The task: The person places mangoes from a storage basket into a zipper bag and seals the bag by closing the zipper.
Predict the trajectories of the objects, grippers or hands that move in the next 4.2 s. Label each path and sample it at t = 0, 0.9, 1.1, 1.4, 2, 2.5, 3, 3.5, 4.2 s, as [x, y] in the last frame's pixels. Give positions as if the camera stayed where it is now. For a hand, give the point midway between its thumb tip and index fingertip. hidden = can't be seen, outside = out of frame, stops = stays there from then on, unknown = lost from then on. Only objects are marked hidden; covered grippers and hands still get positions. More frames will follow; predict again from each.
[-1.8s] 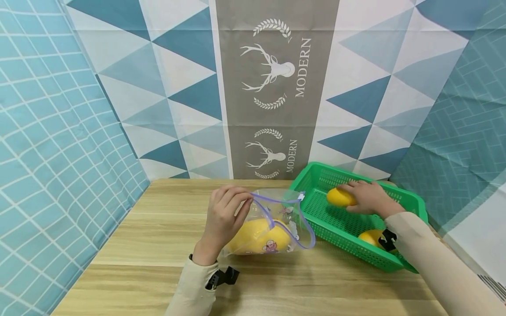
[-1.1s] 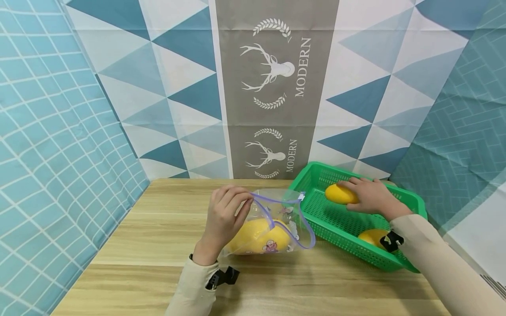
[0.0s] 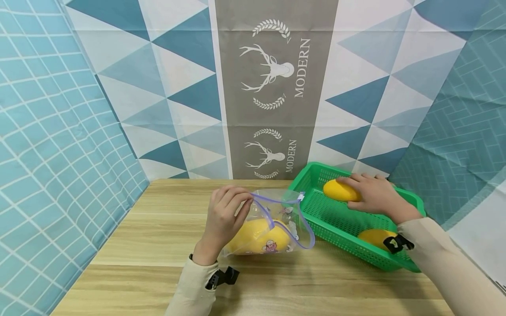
yellow mango: [342, 190] [336, 192] [336, 193] [335, 194] [335, 193] [330, 195] [322, 204] [309, 214] [293, 218]
right hand: [340, 193] [336, 194] [336, 195] [336, 195] [336, 195] [331, 197] [321, 208] [308, 217] [292, 224]

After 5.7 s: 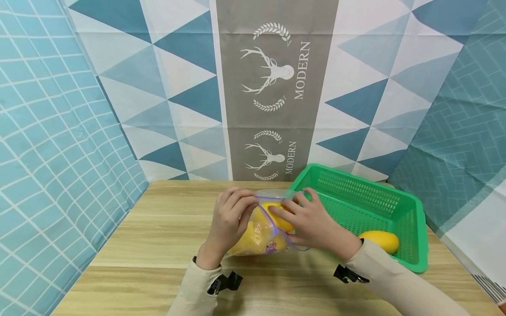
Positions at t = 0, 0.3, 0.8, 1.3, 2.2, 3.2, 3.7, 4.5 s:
yellow mango: [277, 216] [274, 212] [272, 207] [259, 210] [250, 213] stops
right hand: [272, 223] [270, 216] [273, 211] [276, 209] [278, 210] [299, 209] [318, 211] [342, 215]

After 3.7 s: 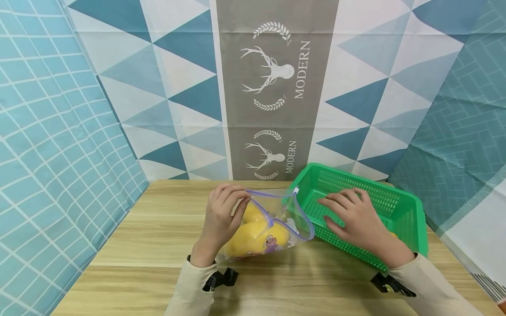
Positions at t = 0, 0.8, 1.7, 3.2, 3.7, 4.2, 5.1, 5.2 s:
yellow mango: [379, 240] [379, 240] [379, 240] [371, 236] [370, 236] [370, 233] [371, 220] [371, 219]
right hand: [318, 210] [342, 214] [365, 227] [366, 239] [367, 240] [367, 238] [369, 224] [369, 222]

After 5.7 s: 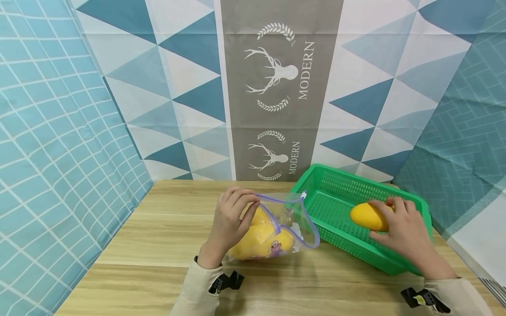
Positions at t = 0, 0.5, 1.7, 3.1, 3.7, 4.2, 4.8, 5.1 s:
yellow mango: [372, 217] [363, 213] [337, 218] [305, 222] [297, 223] [291, 222] [286, 219] [284, 219]
right hand: [370, 219] [361, 212] [333, 220] [301, 226] [289, 228] [282, 224] stops

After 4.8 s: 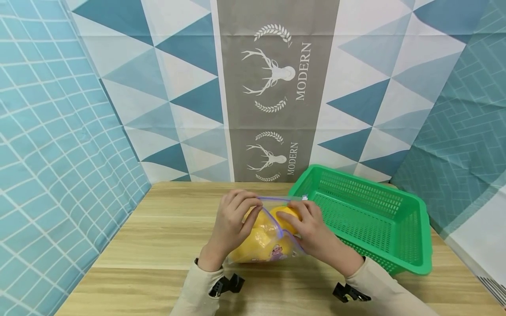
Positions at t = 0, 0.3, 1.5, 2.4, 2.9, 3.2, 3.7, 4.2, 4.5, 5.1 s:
clear zipper bag with purple seal: [269, 232] [269, 232] [269, 232] [269, 232] [269, 232] [270, 232] [268, 232] [265, 226] stops
yellow mango: [285, 220] [283, 220] [277, 217] [276, 218] [277, 218] [278, 218] [277, 218] [275, 211] [275, 209] [275, 206]
left hand: [257, 208] [257, 208] [257, 207] [257, 207] [256, 206] [256, 206] [255, 206] [249, 202] stops
right hand: [276, 224] [279, 226] [284, 228] [299, 233] [298, 251] [303, 258] [304, 255] [301, 236] [299, 228] [296, 211]

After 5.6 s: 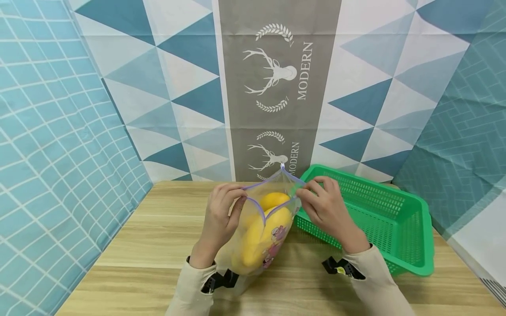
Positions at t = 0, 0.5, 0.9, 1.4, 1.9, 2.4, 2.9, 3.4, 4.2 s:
left hand: [242, 198] [239, 197] [239, 195] [244, 196] [251, 209] [258, 220] [246, 214] [241, 210] [235, 205]
right hand: [296, 198] [295, 192] [293, 190] [290, 191] [288, 191] [287, 191] [284, 191] [282, 192] [289, 186]

